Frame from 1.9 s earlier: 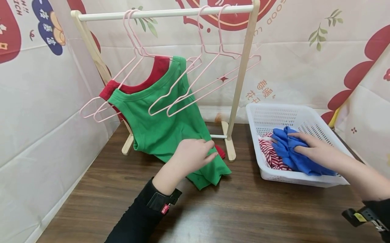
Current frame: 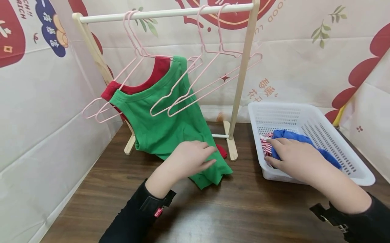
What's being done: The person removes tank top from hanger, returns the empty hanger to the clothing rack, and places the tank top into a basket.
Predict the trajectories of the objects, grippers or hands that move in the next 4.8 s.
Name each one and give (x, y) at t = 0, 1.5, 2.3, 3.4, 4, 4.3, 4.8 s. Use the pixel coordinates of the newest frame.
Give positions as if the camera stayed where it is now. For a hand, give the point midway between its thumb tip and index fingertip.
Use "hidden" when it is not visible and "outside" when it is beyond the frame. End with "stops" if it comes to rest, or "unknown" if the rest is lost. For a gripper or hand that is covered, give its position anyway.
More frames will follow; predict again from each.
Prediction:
blue garment: (300, 144) (308, 155) stops
pink hanger: (147, 72) (147, 72) (147, 72) (149, 72) (152, 69) (152, 64) (153, 65)
left hand: (220, 157) (159, 109) (131, 105) (128, 106) (131, 102) (129, 100) (129, 104)
right hand: (271, 149) (245, 141) (238, 146) unknown

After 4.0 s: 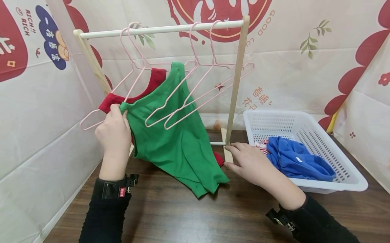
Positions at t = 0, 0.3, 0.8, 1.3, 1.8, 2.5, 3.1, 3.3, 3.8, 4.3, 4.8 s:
green tank top: (171, 130) (172, 129) (172, 129) (171, 135) (174, 139) (174, 144) (176, 149) (177, 150) (180, 154) (183, 158) (183, 159)
pink hanger: (148, 79) (149, 75) (149, 76) (151, 85) (158, 96) (161, 106) (168, 117) (169, 119) (173, 126) (179, 131) (183, 137)
left hand: (127, 110) (126, 108) (126, 112) (125, 120) (130, 126) (134, 132) (139, 139) (140, 140) (143, 144) (147, 147) (150, 150)

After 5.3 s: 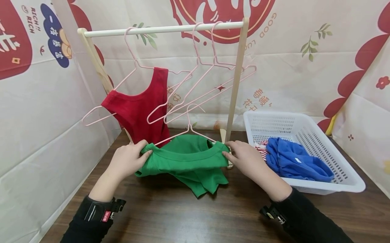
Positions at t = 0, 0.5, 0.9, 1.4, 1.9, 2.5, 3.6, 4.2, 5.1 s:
green tank top: (186, 162) (187, 164) (187, 166) (188, 167) (188, 164) (187, 159) (195, 160) stops
pink hanger: (189, 142) (192, 145) (195, 146) (197, 149) (199, 145) (194, 136) (217, 135) (210, 141) (223, 134)
left hand: (154, 152) (154, 154) (156, 155) (158, 156) (158, 152) (151, 146) (175, 145) (186, 148) (178, 148)
right hand: (230, 149) (232, 158) (234, 161) (235, 165) (236, 158) (232, 143) (233, 129) (227, 135) (239, 128)

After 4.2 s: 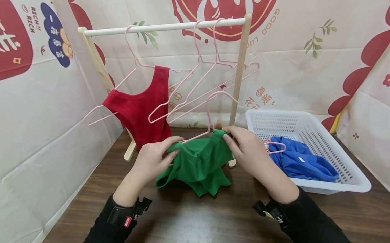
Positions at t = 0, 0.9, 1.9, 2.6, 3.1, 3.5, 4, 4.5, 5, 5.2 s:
pink hanger: (211, 140) (224, 133) (235, 130) (239, 129) (233, 132) (230, 133) (225, 133) (214, 128) (199, 124) (197, 122)
left hand: (187, 147) (179, 147) (166, 143) (166, 142) (175, 143) (172, 146) (159, 142) (146, 141) (135, 140) (131, 140)
right hand: (228, 134) (242, 127) (253, 123) (257, 123) (252, 125) (249, 125) (245, 126) (246, 127) stops

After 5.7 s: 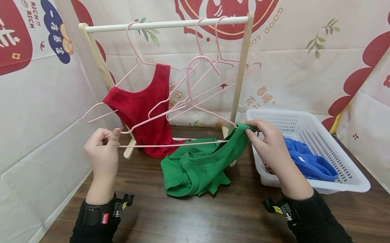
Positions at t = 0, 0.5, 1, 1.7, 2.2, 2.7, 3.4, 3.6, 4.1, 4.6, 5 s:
pink hanger: (191, 119) (184, 119) (173, 115) (164, 101) (159, 95) (132, 85) (120, 87) (132, 87) (146, 80) (161, 76) (170, 71)
left hand: (124, 134) (117, 135) (110, 136) (108, 134) (109, 133) (102, 132) (91, 136) (97, 133) (107, 122) (117, 115) (127, 107)
right hand: (252, 126) (254, 128) (256, 129) (248, 134) (248, 136) (246, 138) (244, 141) (243, 142) (238, 149) (234, 157) (232, 159)

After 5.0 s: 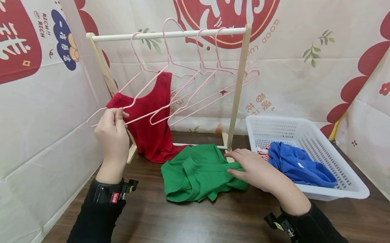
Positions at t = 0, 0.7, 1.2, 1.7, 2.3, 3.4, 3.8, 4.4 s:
pink hanger: (172, 78) (179, 80) (182, 83) (186, 83) stops
left hand: (130, 111) (139, 106) (140, 106) (143, 108) (161, 121) (185, 148) (190, 153) (191, 166)
right hand: (232, 164) (228, 165) (228, 165) (227, 165) (222, 168) (211, 179) (210, 178) (214, 173)

